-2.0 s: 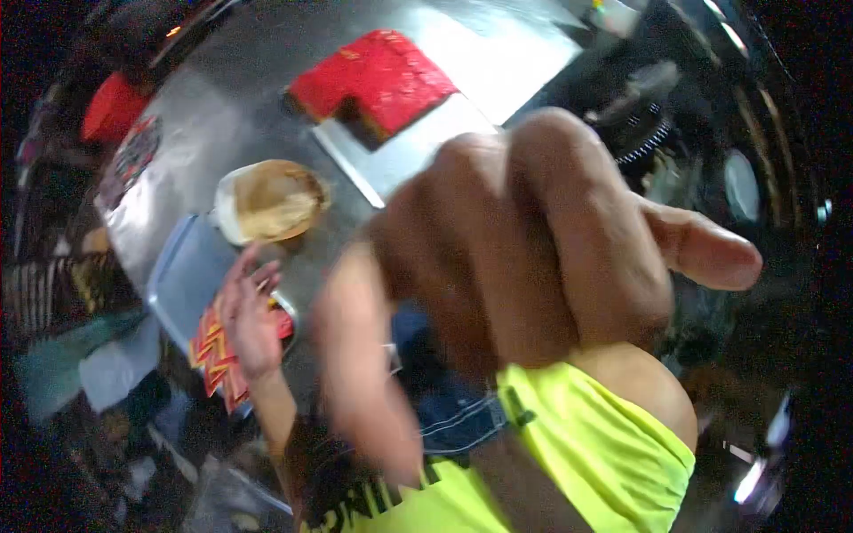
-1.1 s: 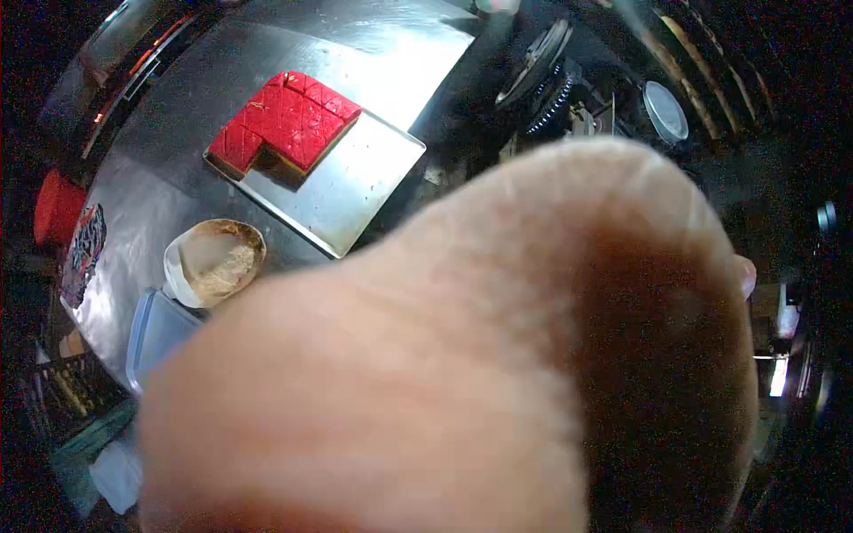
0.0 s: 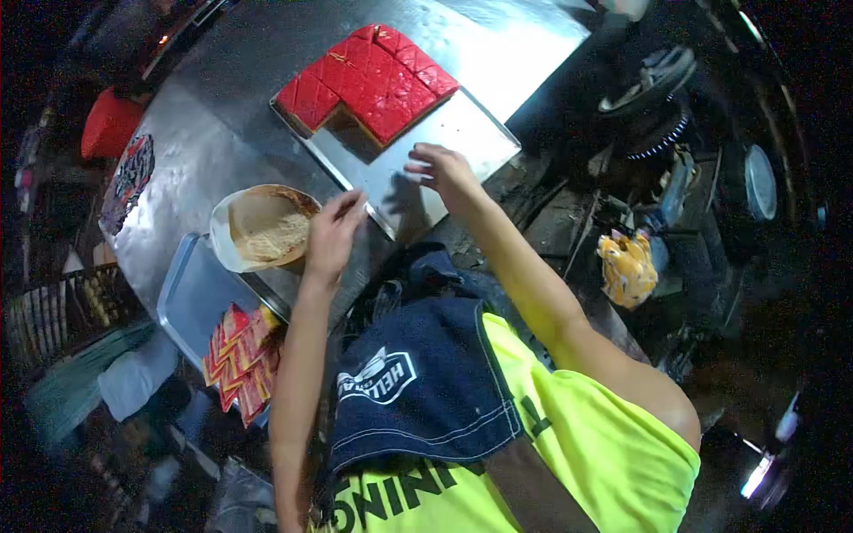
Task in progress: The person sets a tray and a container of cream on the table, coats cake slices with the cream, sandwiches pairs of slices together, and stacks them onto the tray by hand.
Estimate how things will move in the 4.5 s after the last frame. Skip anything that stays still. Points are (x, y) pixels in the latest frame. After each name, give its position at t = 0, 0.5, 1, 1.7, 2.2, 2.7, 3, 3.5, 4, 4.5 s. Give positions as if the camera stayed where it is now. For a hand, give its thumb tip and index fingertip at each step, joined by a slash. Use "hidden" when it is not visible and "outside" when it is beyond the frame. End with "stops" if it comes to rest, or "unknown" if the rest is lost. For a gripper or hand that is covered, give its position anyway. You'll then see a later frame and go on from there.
red-topped triangular cake slice: (373, 120) (378, 108) (352, 159) (234, 382) (240, 346) (260, 220) (247, 226) (199, 384) (194, 402) (190, 359)
red-topped triangular cake slice: (395, 121) (398, 107) (379, 150) (259, 235) (258, 241) (365, 204) (348, 205) (233, 316) (241, 305) (243, 301)
left hand: (360, 202)/(360, 192) (377, 116)/(378, 127) (347, 162)/(352, 157) (236, 384)/(232, 372) (242, 348)/(237, 341) (267, 227)/(260, 234) (258, 238)/(234, 240) (202, 391)/(192, 387) (198, 404)/(180, 403) (191, 361)/(177, 368)
right hand: (418, 147)/(411, 150) (399, 105)/(398, 116) (391, 146)/(385, 156) (272, 245)/(259, 217) (255, 245)/(269, 226) (364, 195)/(365, 200) (344, 200)/(338, 205) (237, 330)/(212, 318) (247, 317)/(231, 310) (233, 354)/(226, 343)

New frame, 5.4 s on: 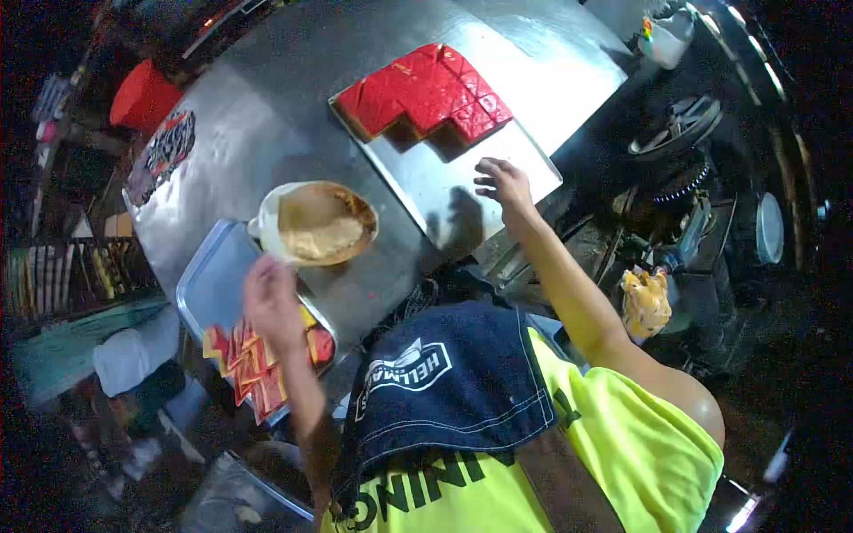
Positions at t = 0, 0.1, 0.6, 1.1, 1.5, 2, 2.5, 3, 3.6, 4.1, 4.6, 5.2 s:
red-topped triangular cake slice: (435, 113) (435, 113) (469, 108) (469, 133) (327, 252) (247, 380) (289, 287) (314, 215) (193, 333) (213, 332) stops
red-topped triangular cake slice: (446, 104) (446, 104) (500, 105) (492, 124) (357, 231) (277, 246) (341, 228) (418, 207) (237, 304) (227, 303) stops
left hand: (284, 270)/(275, 258) (388, 208)/(379, 193) (464, 120)/(463, 128) (462, 138)/(463, 140) (324, 259)/(335, 239) (259, 379)/(252, 361) (303, 288)/(274, 280) (328, 222)/(312, 230) (213, 329)/(189, 324) (216, 338)/(197, 321) (212, 356)/(200, 337) (207, 355)/(195, 338)
right hand: (482, 163)/(478, 162) (491, 144)/(485, 148) (488, 115)/(484, 130) (487, 140)/(484, 149) (394, 208)/(386, 204) (307, 244)/(294, 220) (354, 215)/(347, 201) (428, 199)/(413, 195) (244, 315)/(239, 283) (227, 318)/(230, 282) (230, 324)/(221, 297) (231, 325)/(219, 304)

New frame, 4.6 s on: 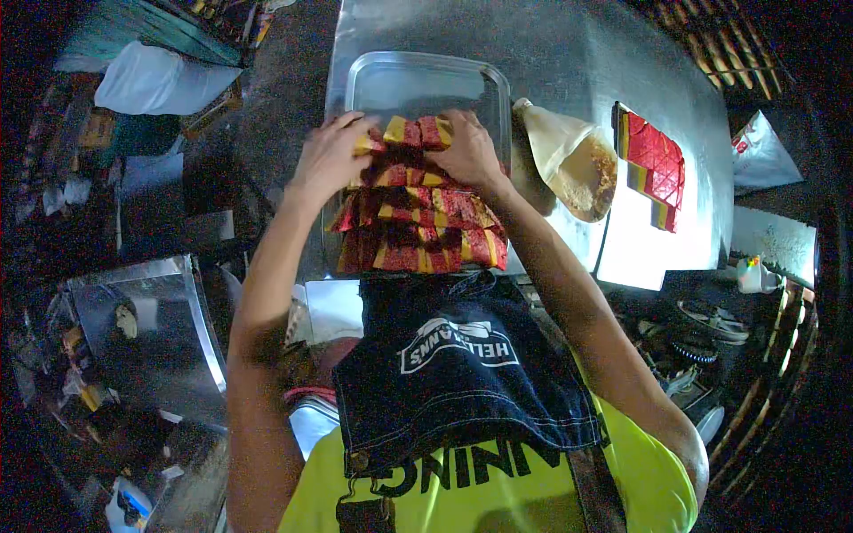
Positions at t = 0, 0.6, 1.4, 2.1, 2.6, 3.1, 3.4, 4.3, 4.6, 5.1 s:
red-topped triangular cake slice: (432, 132) (434, 133) (413, 138) (419, 132) (419, 132) (419, 132) (419, 132) (419, 132) (419, 132) hidden
red-topped triangular cake slice: hidden hidden hidden (674, 218) (676, 221) (659, 228) (556, 218) (610, 185) (590, 169) (549, 176)
red-topped triangular cake slice: hidden hidden hidden (679, 226) (680, 228) (672, 239) (614, 196) (658, 235) (661, 256) (624, 242)
left hand: (367, 154)/(375, 123) (356, 147)/(365, 118) (380, 156)/(383, 116) (663, 244)/(661, 231) (679, 223)/(666, 222) (658, 235)/(650, 213) (549, 231)/(545, 206) (614, 197)/(597, 175) (590, 185)/(574, 171) (561, 189)/(540, 145)
right hand: (428, 149)/(447, 118) (435, 151)/(438, 121) (426, 160)/(427, 130) (686, 237)/(682, 234) (678, 226)/(670, 228) (672, 244)/(665, 230) (607, 206)/(614, 188) (663, 240)/(653, 222) (663, 258)/(656, 241) (629, 248)/(624, 219)

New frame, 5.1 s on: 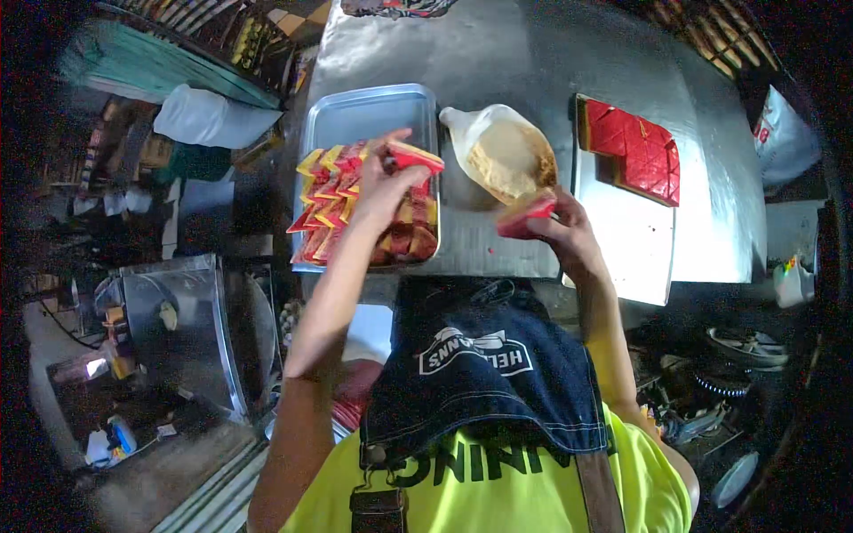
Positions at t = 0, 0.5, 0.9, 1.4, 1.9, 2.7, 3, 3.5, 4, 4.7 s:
red-topped triangular cake slice: (416, 159) (387, 136) (385, 134) (391, 150) (382, 151) hidden hidden hidden hidden hidden
red-topped triangular cake slice: (526, 216) (414, 137) (419, 126) (418, 140) (415, 149) stops
red-topped triangular cake slice: hidden hidden hidden hidden hidden (604, 136) (602, 134) (603, 133) (512, 172) (429, 201)
red-topped triangular cake slice: hidden hidden hidden hidden hidden (619, 141) (626, 144) (625, 144) (575, 191) (497, 151)
left hand: (429, 168)/(411, 135) (386, 138)/(382, 124) (389, 121)/(395, 113) (381, 158)/(392, 141) (368, 156)/(377, 147) (534, 175)/(537, 157) (604, 141)/(597, 139) (607, 137)/(597, 141) (501, 183)/(493, 169) (427, 216)/(418, 199)
right hand: (532, 221)/(532, 193) (410, 142)/(427, 121) (412, 128)/(433, 117) (411, 137)/(431, 121) (410, 158)/(426, 143) (611, 186)/(602, 185) (622, 150)/(616, 157) (619, 147)/(611, 152) (575, 196)/(578, 184) (504, 164)/(514, 143)

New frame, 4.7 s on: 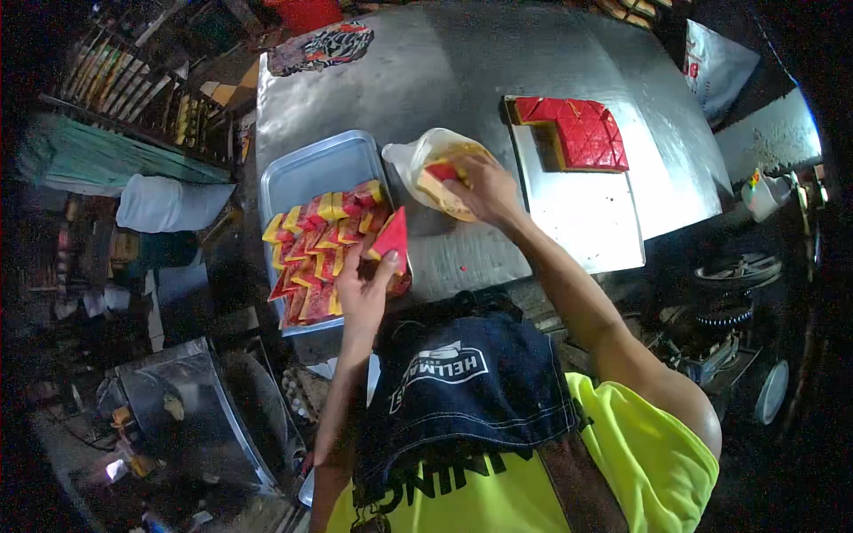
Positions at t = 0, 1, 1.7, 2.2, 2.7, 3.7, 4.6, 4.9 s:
red-topped triangular cake slice: (391, 239) (454, 177) (267, 199) (273, 202) stops
red-topped triangular cake slice: (441, 175) (540, 192) (284, 187) (291, 193) stops
red-topped triangular cake slice: (525, 108) (525, 108) (525, 108) (525, 108) (525, 108) (538, 114) (363, 243) (351, 277)
red-topped triangular cake slice: (537, 112) (537, 112) (537, 112) (537, 112) (537, 112) (547, 119) (453, 194) (439, 173)
left hand: (392, 253)/(380, 239) (449, 194)/(432, 179) (263, 213)/(246, 195) (253, 218)/(258, 197) (256, 201)/(244, 181) (543, 128)/(536, 108) (354, 238)/(359, 223) (335, 280)/(339, 269)
right hand: (451, 184)/(456, 162) (554, 193)/(534, 186) (299, 195)/(276, 187) (290, 203)/(292, 186) (314, 202)/(313, 177) (594, 180)/(586, 180) (453, 200)/(459, 192) (443, 180)/(452, 165)

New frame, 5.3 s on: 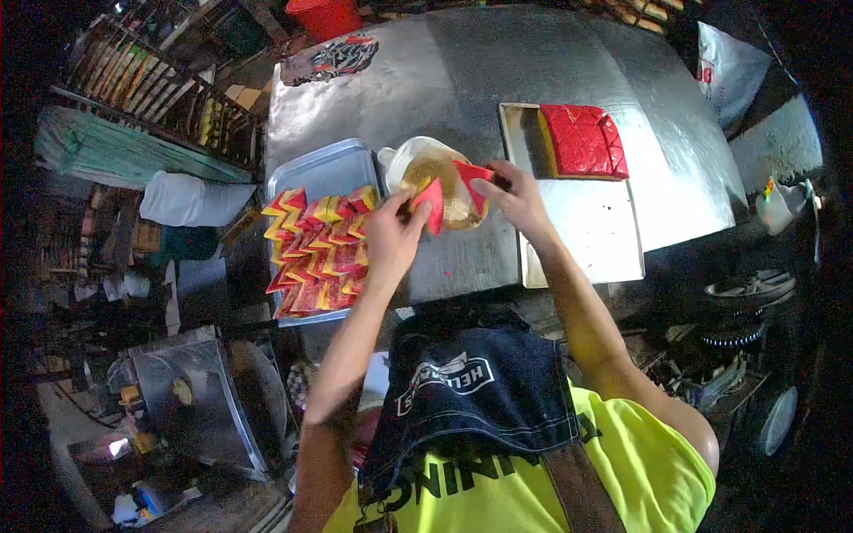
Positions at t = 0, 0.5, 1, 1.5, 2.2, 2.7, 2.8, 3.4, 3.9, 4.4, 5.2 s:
red-topped triangular cake slice: (428, 204) (434, 182) (288, 178) (295, 190) (286, 191) hidden hidden hidden hidden hidden hidden
red-topped triangular cake slice: (473, 181) (545, 218) (324, 169) (301, 182) (286, 188) hidden hidden hidden hidden hidden hidden
red-topped triangular cake slice: hidden hidden hidden hidden hidden (562, 160) (562, 160) (563, 153) (557, 173) (372, 228) (412, 206)
red-topped triangular cake slice: hidden hidden hidden hidden hidden (576, 166) (576, 166) (580, 162) (572, 178) (438, 183) (488, 198)
left hand: (425, 203)/(410, 191) (434, 178)/(426, 174) (298, 186)/(289, 172) (290, 199)/(290, 180) (280, 197)/(280, 175) (361, 207)/(350, 188) (445, 203)/(439, 183) (569, 152)/(562, 164) (560, 170)/(559, 170) (364, 232)/(368, 221) (414, 215)/(393, 192)
right hand: (479, 184)/(484, 173) (557, 214)/(540, 216) (341, 181)/(341, 157) (324, 186)/(310, 169) (304, 199)/(312, 173) (540, 191)/(539, 188) (591, 194)/(587, 192) (586, 159)/(584, 171) (583, 174)/(574, 183) (435, 197)/(456, 178) (499, 190)/(487, 193)

